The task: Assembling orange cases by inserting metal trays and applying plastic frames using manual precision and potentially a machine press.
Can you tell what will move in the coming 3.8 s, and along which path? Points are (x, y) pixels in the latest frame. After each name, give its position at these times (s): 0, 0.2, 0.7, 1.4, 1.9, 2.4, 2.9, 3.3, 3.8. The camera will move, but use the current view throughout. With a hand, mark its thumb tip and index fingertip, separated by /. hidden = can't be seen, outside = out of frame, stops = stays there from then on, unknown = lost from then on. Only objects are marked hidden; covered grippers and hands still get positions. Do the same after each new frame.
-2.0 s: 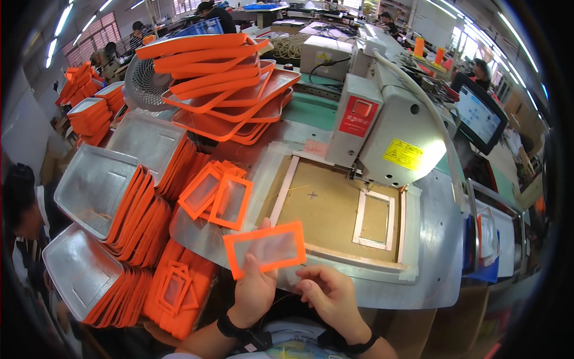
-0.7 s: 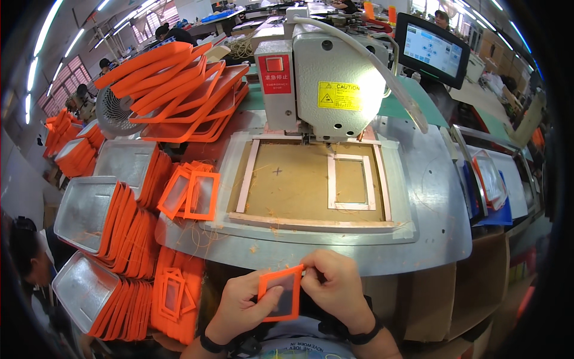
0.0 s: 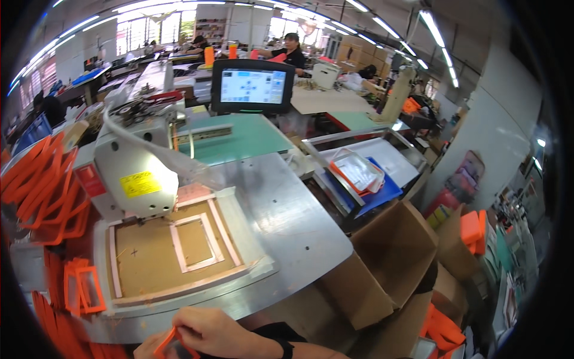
orange frame with clear window: (175, 346) (172, 346) (180, 347) (182, 343) (186, 336) (148, 334) (161, 333) (172, 339) (172, 338)
left hand: (171, 347)/(171, 332) (172, 348)/(171, 332) (178, 348)/(179, 333) (178, 333)/(184, 328) (189, 336)/(185, 320) (140, 319)/(147, 315) (153, 322)/(159, 316) (168, 329)/(173, 321) (166, 327)/(172, 321)
right hand: (182, 331)/(179, 326) (182, 332)/(183, 330) (189, 335)/(188, 330) (190, 320)/(189, 317) (194, 321)/(195, 319) (215, 356)/(214, 354) (181, 322)/(178, 315) (174, 316)/(171, 311) (184, 319)/(185, 315)

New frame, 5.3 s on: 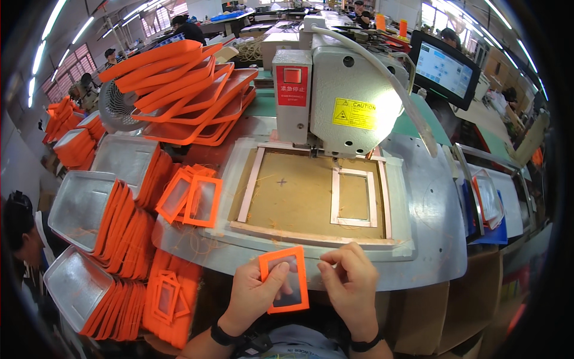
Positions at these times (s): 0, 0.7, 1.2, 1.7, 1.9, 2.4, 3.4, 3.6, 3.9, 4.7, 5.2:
orange frame with clear window: (284, 280) (280, 274) (279, 272) (274, 270) (270, 266) (261, 252) (147, 264) (145, 268) (145, 272) (155, 273) (171, 249)
left hand: (285, 267)/(293, 263) (280, 260)/(287, 257) (279, 258)/(285, 256) (272, 254)/(280, 249) (267, 247)/(276, 242) (251, 233)/(264, 225) (140, 265)/(131, 244) (136, 269)/(128, 251) (135, 269)/(125, 253) (148, 264)/(145, 253) (169, 258)/(161, 239)
right hand: (320, 263)/(326, 261) (304, 268)/(309, 265) (306, 271)/(310, 269) (320, 268)/(324, 268) (320, 262)/(321, 266) (303, 274)/(309, 268) (312, 284)/(310, 279) (315, 282)/(314, 279) (259, 306)/(260, 301) (263, 303)/(259, 294) (268, 285)/(264, 284)

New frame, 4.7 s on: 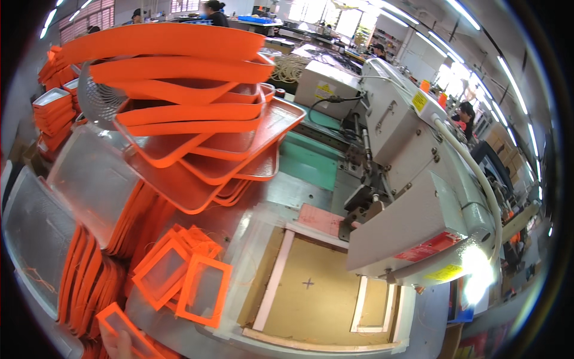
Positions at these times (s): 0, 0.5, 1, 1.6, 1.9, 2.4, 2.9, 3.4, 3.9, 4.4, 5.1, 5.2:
orange frame with clear window: (128, 336) (149, 328) (115, 355) outside outside outside stops
orange frame with clear window: (205, 290) (205, 290) (205, 290) (205, 290) (205, 290) (204, 294) outside outside outside outside outside outside
left hand: (121, 331)/(115, 311) (151, 334)/(138, 306) (116, 351)/(107, 329) outside/(127, 338) (190, 328)/(177, 298) (202, 296)/(204, 274) outside outside outside/(215, 344) outside outside outside

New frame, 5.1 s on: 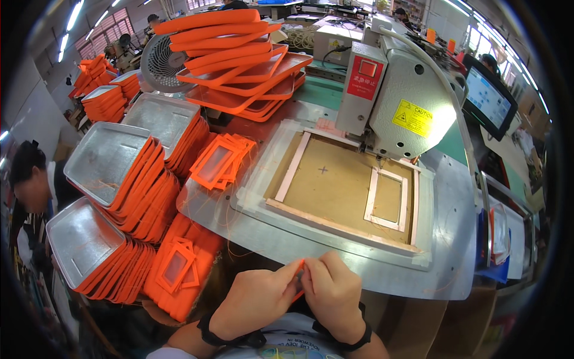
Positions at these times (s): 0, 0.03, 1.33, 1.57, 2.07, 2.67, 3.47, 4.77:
left hand: (294, 282)/(300, 264) (294, 282)/(301, 263) (290, 278)/(300, 262) (293, 276)/(300, 258) (298, 279)/(306, 257) (287, 270)/(292, 253) (292, 273)/(297, 258) (286, 265)/(289, 249)
right hand: (308, 269)/(309, 265) (309, 269)/(310, 265) (325, 260)/(326, 253) (312, 265)/(315, 257) (334, 259)/(339, 260) (316, 264)/(317, 259) (325, 263)/(329, 263) (334, 260)/(337, 257)

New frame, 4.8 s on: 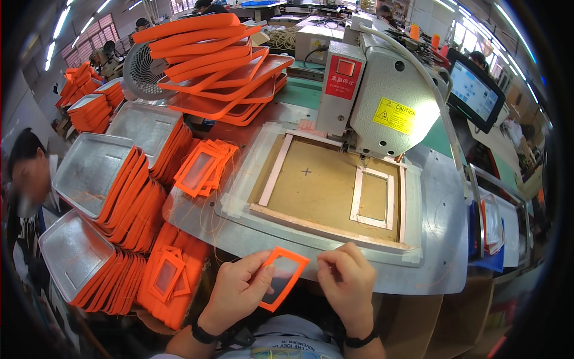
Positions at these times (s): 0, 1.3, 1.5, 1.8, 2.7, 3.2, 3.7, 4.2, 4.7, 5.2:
orange frame with clear window: (281, 279) (258, 246) (264, 255) (280, 266) (287, 271) (298, 266) (285, 269) (294, 270) (286, 269) (286, 266)
left hand: (273, 269)/(276, 253) (245, 231)/(252, 221) (252, 243)/(256, 230) (269, 265)/(274, 246) (273, 266)/(281, 254) (280, 271)/(287, 255) (273, 260)/(282, 249) (283, 271)/(287, 252) (275, 264)/(280, 248) (274, 261)/(280, 248)
right hand: (322, 262)/(324, 258) (288, 313)/(288, 313) (300, 270)/(301, 264) (307, 252)/(308, 246) (311, 256)/(310, 255) (311, 256)/(315, 253) (315, 256)/(320, 256) (316, 255)/(324, 258) (311, 256)/(313, 252) (306, 263)/(310, 259)

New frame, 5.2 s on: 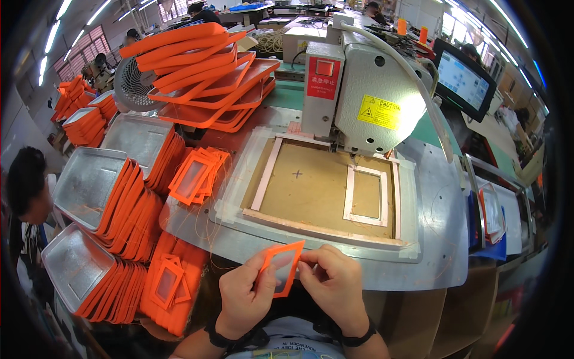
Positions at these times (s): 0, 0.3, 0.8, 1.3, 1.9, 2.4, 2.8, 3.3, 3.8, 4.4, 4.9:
orange frame with clear window: (281, 268) (285, 272) (283, 268) (266, 256) (273, 258) (268, 257) (262, 253) (267, 256) (278, 263) (247, 243) (234, 234)
left hand: (268, 264)/(273, 251) (273, 268)/(278, 252) (270, 266)/(272, 248) (253, 249)/(257, 231) (281, 265)/(289, 258) (278, 265)/(284, 256) (273, 261)/(279, 252) (278, 266)/(282, 256) (287, 272)/(289, 257) (255, 248)/(264, 243) (240, 237)/(250, 230)
right hand: (301, 264)/(304, 260) (310, 257)/(317, 260) (298, 263)/(304, 264) (291, 270)/(295, 271) (302, 263)/(307, 259) (298, 266)/(301, 262) (304, 266)/(307, 262) (302, 264)/(305, 260) (298, 268)/(303, 269) (301, 268)/(308, 265) (281, 291)/(286, 287)

